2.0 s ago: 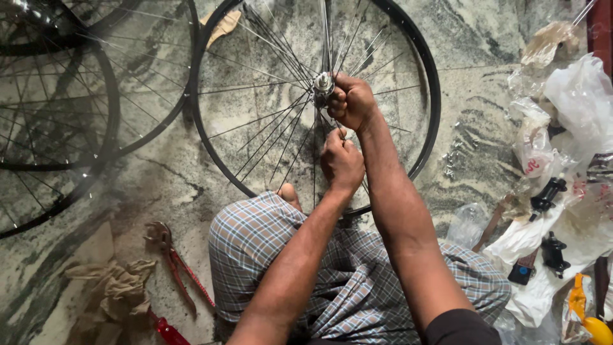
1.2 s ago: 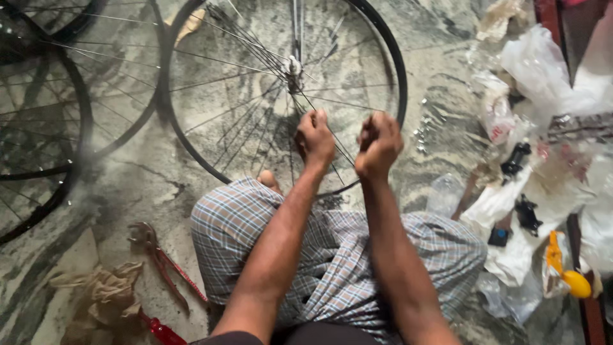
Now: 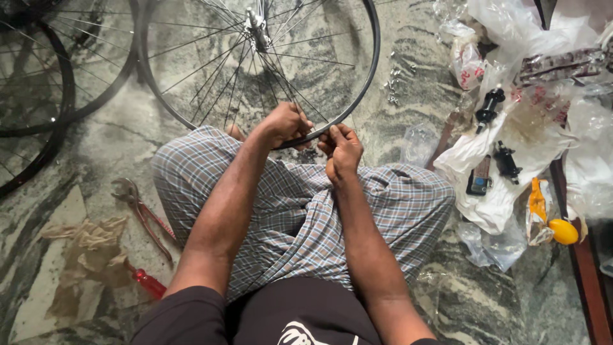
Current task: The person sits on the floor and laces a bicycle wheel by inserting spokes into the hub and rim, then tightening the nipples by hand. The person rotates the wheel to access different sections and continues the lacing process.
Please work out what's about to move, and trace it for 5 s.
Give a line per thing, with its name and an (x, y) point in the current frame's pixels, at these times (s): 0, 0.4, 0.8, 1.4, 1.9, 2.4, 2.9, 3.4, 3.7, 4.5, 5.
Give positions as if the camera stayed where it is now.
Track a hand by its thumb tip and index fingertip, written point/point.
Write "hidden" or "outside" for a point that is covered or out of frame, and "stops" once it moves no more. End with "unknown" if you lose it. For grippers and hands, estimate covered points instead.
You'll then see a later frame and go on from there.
left hand: (312, 122)/(306, 125) (323, 114)/(317, 119) (323, 110)/(317, 115) (325, 110)/(319, 114) (325, 110)/(319, 115) (321, 115)/(316, 109) (318, 108)/(315, 111) (331, 114)/(323, 121) (332, 112)/(325, 119) (318, 91)/(318, 99) (328, 120)/(322, 127)
right hand: (335, 128)/(334, 127) (345, 126)/(346, 124) (329, 136)/(329, 131) (322, 131)/(325, 128) (326, 129)/(328, 126) (328, 130)/(332, 128) (326, 129)/(333, 128) (329, 128)/(333, 126) (331, 127)/(334, 126) (331, 128)/(334, 126) (327, 132)/(331, 133)

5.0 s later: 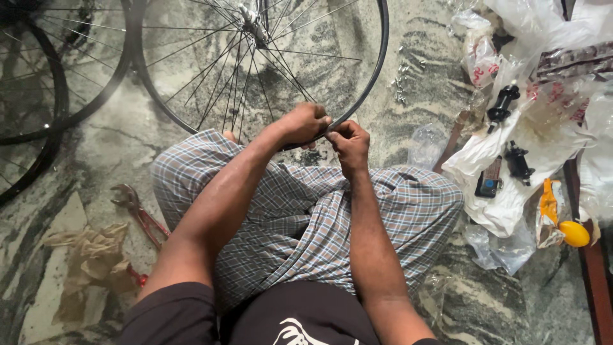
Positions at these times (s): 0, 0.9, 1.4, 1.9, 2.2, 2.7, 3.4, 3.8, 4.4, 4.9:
partly laced bicycle wheel with silver hub: (259, 32) (257, 40) (259, 38) (285, 26) (272, 23) (271, 23) (270, 20) (269, 21) (273, 21) (272, 16)
left hand: (330, 119)/(324, 127) (295, 137)/(294, 139) (325, 112)/(321, 121) (320, 121)/(313, 127) (330, 112)/(320, 114) (329, 107)/(323, 112) (329, 108)/(322, 114) (328, 116)/(321, 116) (336, 112)/(327, 121) (337, 115)/(330, 126)
right hand: (329, 132)/(333, 132) (366, 127)/(364, 126) (348, 126)/(348, 125) (340, 132)/(341, 134) (346, 124)/(348, 122) (333, 131)/(338, 127) (328, 129)/(336, 128) (328, 129)/(334, 127) (336, 129)/(339, 127) (338, 126)/(341, 125)

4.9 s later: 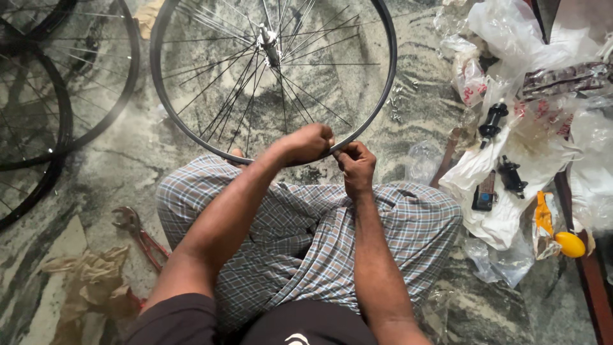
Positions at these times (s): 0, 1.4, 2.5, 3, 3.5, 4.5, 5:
left hand: (335, 141)/(329, 151) (334, 141)/(325, 148) (310, 154)/(300, 155) (313, 49)/(292, 25) (292, 66)/(282, 71) (281, 52)/(291, 61) (318, 131)/(318, 140)
right hand: (336, 151)/(339, 150) (337, 153)/(338, 152) (372, 146)/(372, 139) (366, 140)/(371, 137) (362, 138)/(367, 138) (359, 139)/(364, 138) (366, 135)/(368, 131)

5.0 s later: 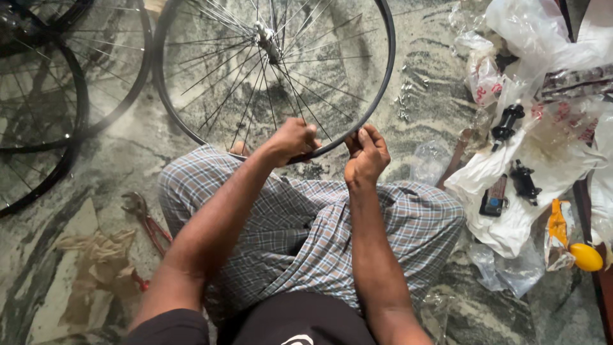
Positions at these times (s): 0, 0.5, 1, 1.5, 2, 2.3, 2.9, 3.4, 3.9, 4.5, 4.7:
partly laced bicycle wheel with silver hub: (272, 46) (263, 48) (269, 53) stops
left hand: (315, 127)/(315, 136) (322, 131)/(320, 136) (328, 130)/(322, 131) (330, 122)/(326, 131) (333, 125)/(326, 130) stops
right hand: (364, 132)/(367, 127) (341, 149)/(343, 144) (335, 149)/(339, 148) (330, 150)/(332, 150) (329, 149)/(330, 149) (332, 148)/(334, 149) stops

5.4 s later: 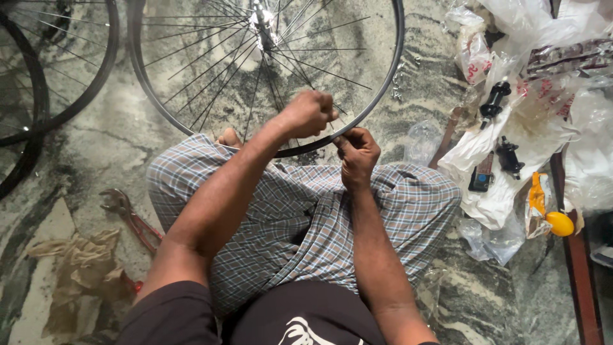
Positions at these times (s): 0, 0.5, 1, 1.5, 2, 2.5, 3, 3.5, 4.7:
left hand: (339, 114)/(328, 120) (348, 119)/(340, 127) (348, 124)/(338, 132) (347, 128)/(342, 134) (328, 101)/(326, 107) (340, 121)/(331, 133) (314, 138)/(303, 142) (328, 117)/(325, 124) (338, 112)/(329, 112)
right hand: (336, 137)/(343, 135) (344, 136)/(351, 132) (345, 138)/(349, 136) (345, 137)/(348, 136) (341, 138)/(344, 137) (340, 137)/(345, 136) (369, 121)/(370, 117) (355, 120)/(362, 111) (367, 127)/(367, 121)

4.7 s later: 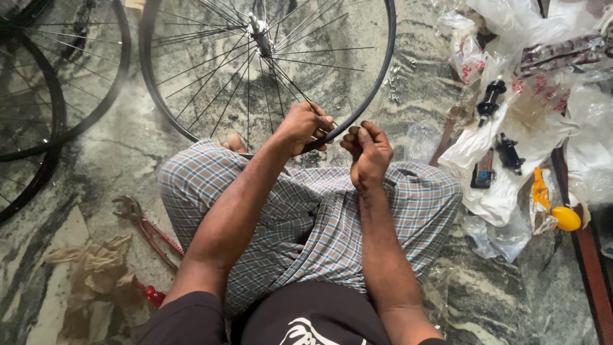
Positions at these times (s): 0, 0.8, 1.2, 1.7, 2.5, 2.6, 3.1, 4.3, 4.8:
left hand: (332, 117)/(324, 118) (335, 120)/(327, 122) (334, 121)/(326, 123) (335, 120)/(326, 122) (336, 123)/(330, 130) (337, 125)/(331, 134) (338, 121)/(331, 127) (344, 123)/(337, 134) (346, 125)/(341, 135)
right hand: (362, 131)/(362, 125) (338, 143)/(338, 143) (338, 141)/(342, 141) (338, 140)/(342, 140) (340, 141)/(346, 136) (340, 140)/(348, 135) (341, 138)/(347, 135) (349, 135)/(351, 134) (350, 135)/(353, 133)

